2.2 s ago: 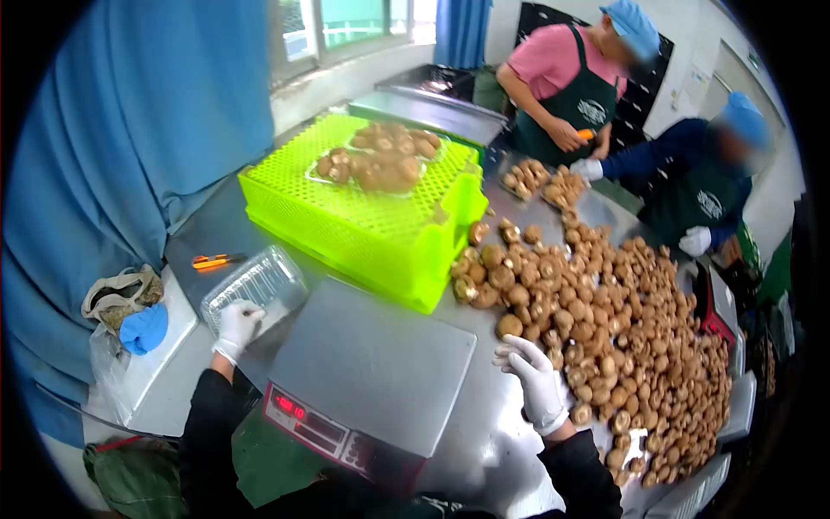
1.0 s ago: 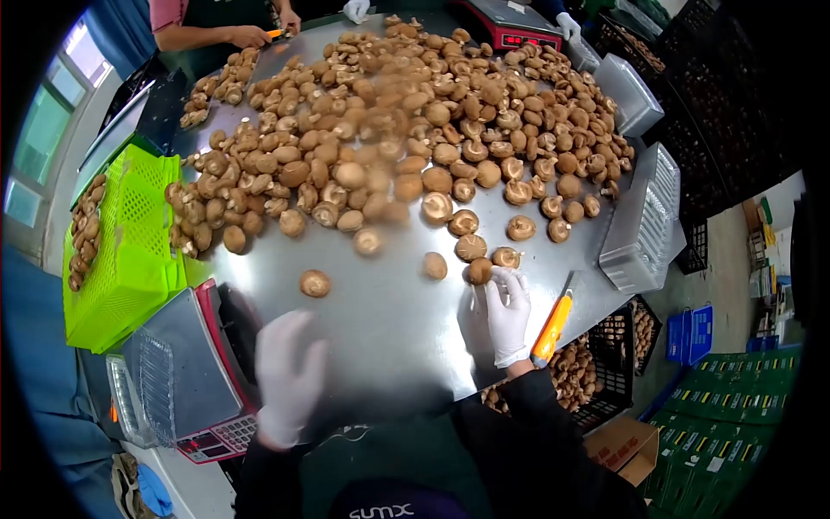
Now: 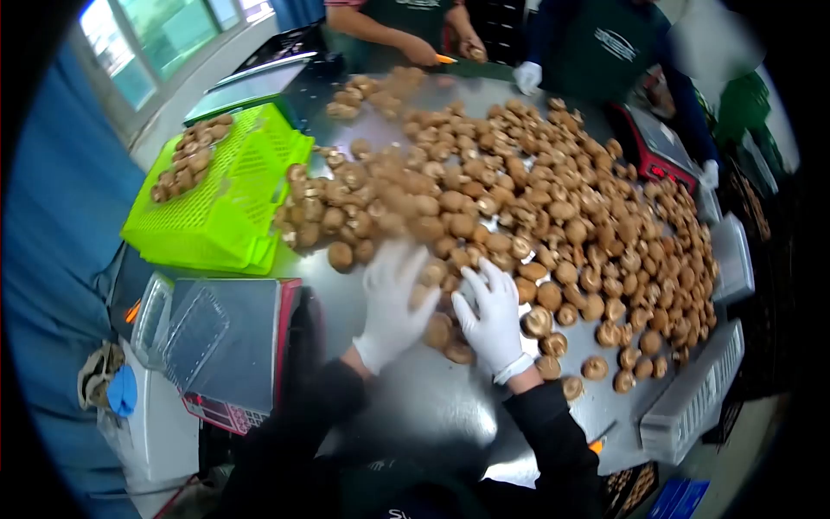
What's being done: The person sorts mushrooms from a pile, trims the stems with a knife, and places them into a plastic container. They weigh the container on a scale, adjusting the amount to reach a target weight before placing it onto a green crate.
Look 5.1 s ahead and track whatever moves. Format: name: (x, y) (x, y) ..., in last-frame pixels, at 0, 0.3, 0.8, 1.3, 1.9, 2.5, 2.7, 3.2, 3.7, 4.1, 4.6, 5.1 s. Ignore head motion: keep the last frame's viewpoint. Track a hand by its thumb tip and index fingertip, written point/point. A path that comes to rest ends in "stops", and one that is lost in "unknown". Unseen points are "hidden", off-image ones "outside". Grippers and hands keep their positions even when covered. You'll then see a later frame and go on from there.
left hand: (430, 291)/(421, 252) (306, 162)/(291, 166) (368, 211)/(367, 207) (459, 314)/(449, 279) (428, 432)/(434, 396) (436, 234)/(450, 219) (436, 231)/(442, 213) (368, 186)/(353, 167) (466, 322)/(482, 280) (521, 481)/(553, 413) (527, 470)/(551, 451) (437, 178)/(443, 169)
right hand: (455, 301)/(467, 269) (377, 185)/(387, 163) (375, 206)/(382, 195) (467, 312)/(473, 287) (459, 385)/(480, 353) (470, 233)/(470, 227) (460, 241)/(472, 234) (462, 248)/(470, 233) (498, 279)/(447, 275) (522, 426)/(510, 400) outside/(557, 518) (576, 457)/(592, 458)

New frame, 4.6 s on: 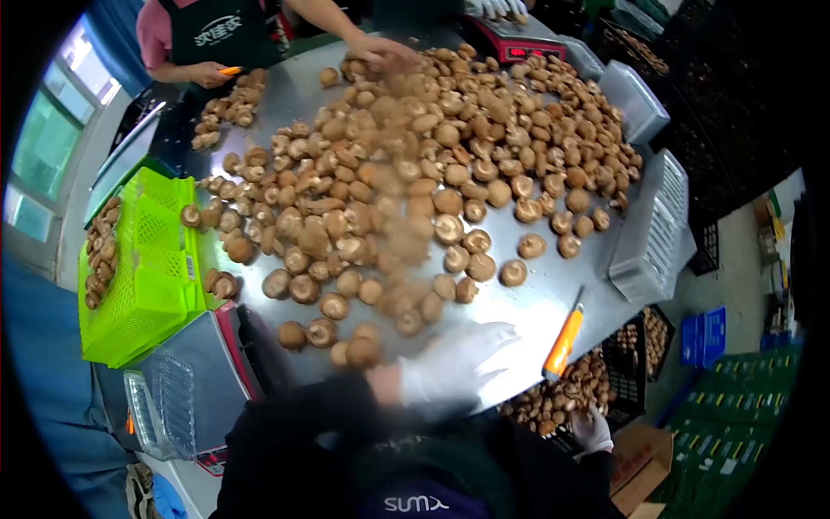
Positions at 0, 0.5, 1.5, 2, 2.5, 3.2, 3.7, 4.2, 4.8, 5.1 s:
orange-handled knife: (567, 337) (566, 317) (619, 349) (591, 361) (542, 378) (531, 391) (548, 413) (573, 352) (594, 325) (585, 316)
large brown mushroom: hidden hidden (411, 246) (460, 315) (471, 349) (488, 372) (520, 405) (501, 391) hidden hidden
left hand: (504, 366)/(516, 337) (303, 152)/(305, 142) (382, 234)/(418, 227) (448, 307)/(464, 293) (471, 365)/(475, 334) (490, 391)/(495, 358) (511, 418)/(527, 396) (492, 411)/(508, 383) (516, 425)/(520, 385) (374, 358)/(367, 331)
right hand: (592, 403)/(586, 400) (562, 335)/(579, 329) (607, 350)/(619, 338) (572, 357)/(579, 342) (512, 374)/(521, 352) (513, 391)/(516, 367) (530, 406)/(540, 395) (554, 357)/(574, 336) (582, 332)/(602, 314) (581, 322)/(599, 306)

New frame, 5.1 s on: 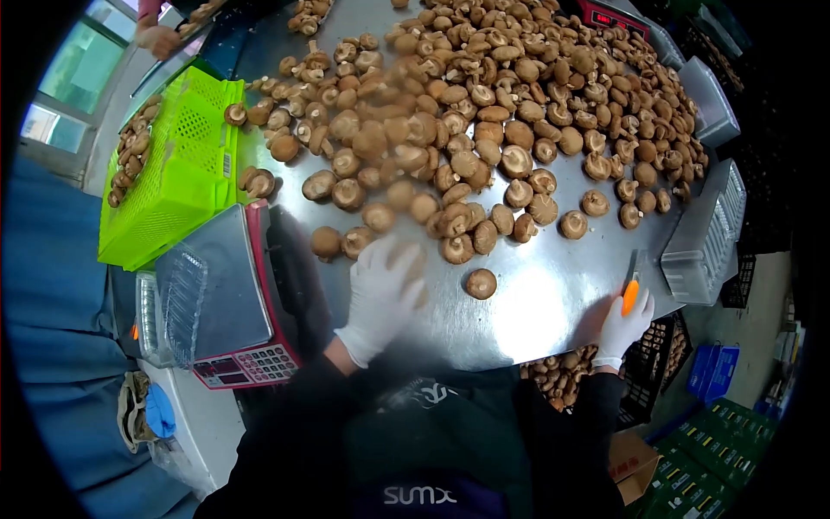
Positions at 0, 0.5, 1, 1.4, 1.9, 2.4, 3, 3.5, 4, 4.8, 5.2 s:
brown shiitake mushroom: (480, 283) (481, 273) (473, 314) (442, 305) (486, 309) (482, 262) (344, 269) (263, 279) (211, 285) stops
brown shiitake mushroom: (410, 294) (410, 294) (410, 294) (423, 289) (470, 276) (458, 231) (318, 226) (179, 268) (196, 271) stops
brown shiitake mushroom: (407, 263) (382, 287) (374, 270) (373, 269) (372, 269) (328, 292) (258, 331) (179, 336) (192, 346) stops
brown shiitake mushroom: hidden (403, 253) (403, 253) (405, 250) (404, 261) (390, 266) (236, 277) (167, 307) (180, 305) stops
brown shiitake mushroom: hidden hidden hidden hidden hidden hidden hidden (273, 200) (291, 195) (336, 210) (380, 236)
brown shiitake mushroom: hidden hidden hidden hidden hidden hidden hidden (318, 244) (318, 244) (355, 248) (335, 262)
left hand: (413, 280)/(412, 246) (355, 269)/(386, 255) (352, 291)/(350, 272) (392, 286)/(415, 250) (403, 291)/(421, 256) (398, 279)/(392, 241) (233, 293)/(230, 256) (184, 324)/(158, 301) (192, 337)/(155, 303) (369, 264)/(343, 232) (341, 268)/(337, 243)
right hand: (626, 299)/(647, 288) (478, 287)/(478, 257) (465, 283)/(458, 297) (414, 307)/(426, 274) (484, 267)/(450, 265) (455, 239)/(446, 219) (316, 235)/(291, 234) (189, 310)/(163, 286) (295, 202)/(286, 185) (355, 209)/(338, 186) (393, 239)/(376, 205)

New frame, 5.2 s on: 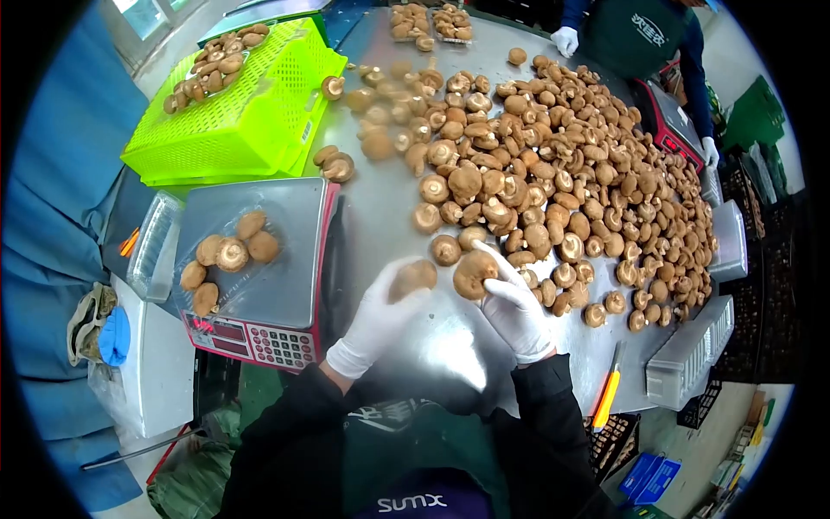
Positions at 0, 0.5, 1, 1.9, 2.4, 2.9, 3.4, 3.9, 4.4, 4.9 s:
orange-handled knife: (607, 394) (607, 394) (607, 394) (607, 394) (607, 394) (614, 387) (533, 381) (542, 396) (568, 402) (591, 396)
brown shiitake mushroom: (475, 275) (520, 346) hidden hidden hidden hidden hidden hidden hidden hidden
brown shiitake mushroom: (414, 279) (449, 304) (462, 318) (445, 307) (462, 308) stops
brown shiitake mushroom: hidden (462, 342) (479, 348) (494, 343) (497, 345) (506, 340) (513, 340) (548, 365) (552, 361) (538, 346)
left hand: (424, 289)/(420, 262) (432, 288)/(470, 301) (451, 297)/(483, 312) (463, 314)/(458, 294) (496, 348)/(504, 329) (506, 346)/(511, 319) (509, 363)/(519, 314) (535, 378)/(560, 342) (552, 372)/(559, 338) (531, 330)/(547, 349)
right hand: (489, 282)/(473, 245) (539, 332)/(521, 323) (535, 395)/(536, 371) (513, 346)/(500, 339) (578, 360)/(577, 352) (607, 385)/(616, 381) (520, 382)/(533, 371) (531, 393)/(540, 385) (560, 395)/(561, 391) (579, 393)/(594, 387)

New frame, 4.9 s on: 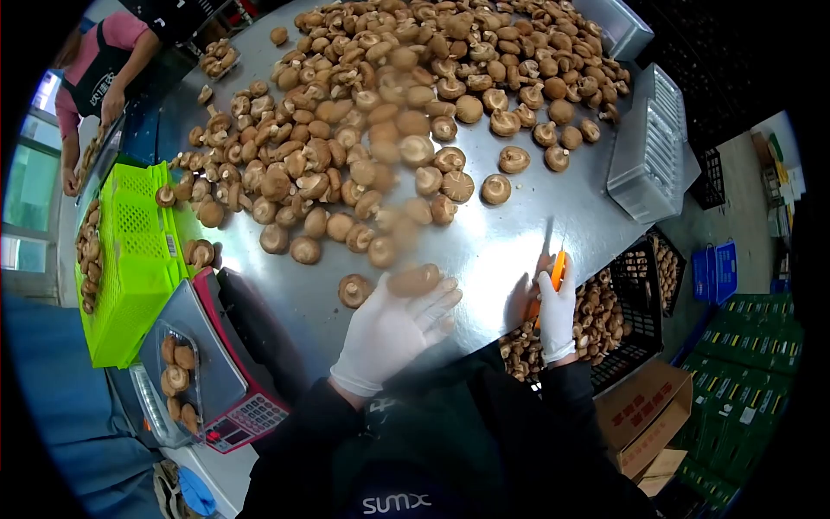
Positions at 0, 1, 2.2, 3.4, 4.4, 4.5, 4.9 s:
orange-handled knife: (558, 270) (576, 247) (576, 247) (491, 297) (568, 241) (554, 234) (529, 256)
brown shiitake mushroom: hidden hidden (451, 254) (449, 267) (363, 250) (347, 249) (362, 258)
left hand: (384, 274)/(436, 272) (396, 263)/(388, 235) (405, 231)/(401, 197) (462, 287)/(452, 241) (362, 259)/(361, 227) (347, 248)/(348, 230) (431, 264)/(417, 229)
right hand: (542, 275)/(561, 256) (493, 241)/(492, 220) (473, 247)/(441, 235) (486, 299)/(487, 284) (560, 245)/(580, 223) (532, 235)/(546, 211) (443, 220)/(448, 197)

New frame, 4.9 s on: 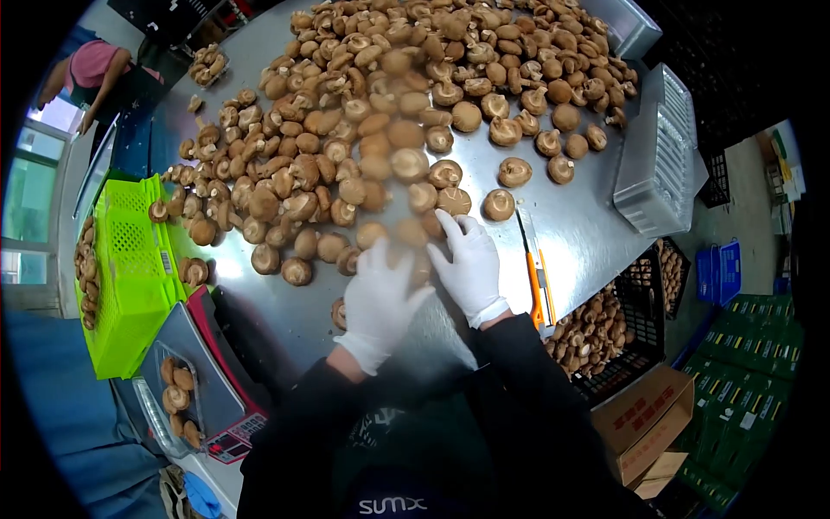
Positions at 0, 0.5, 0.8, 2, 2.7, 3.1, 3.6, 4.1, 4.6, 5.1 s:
brown shiitake mushroom: (350, 289) (369, 300) (276, 347) hidden hidden hidden hidden hidden hidden hidden
brown shiitake mushroom: (434, 224) (396, 272) (288, 309) (173, 366) (182, 358) (182, 358) (182, 358) (182, 358) hidden hidden
left hand: (424, 289)/(409, 254) (345, 301)/(371, 291) (264, 359)/(274, 335) (189, 445)/(167, 430) (174, 448)/(157, 433) (161, 411)/(150, 395) (165, 427)/(146, 402) (189, 420)/(161, 407) (185, 421)/(161, 408) (182, 424)/(156, 414)
right hand: (438, 242)/(442, 218) (416, 269)/(389, 248) (278, 335)/(269, 292) (189, 416)/(166, 407) (189, 413)/(166, 406) (182, 403)/(156, 383) (169, 286)/(162, 271) (164, 276)/(173, 263) (162, 381)/(150, 369) (161, 389)/(141, 377)

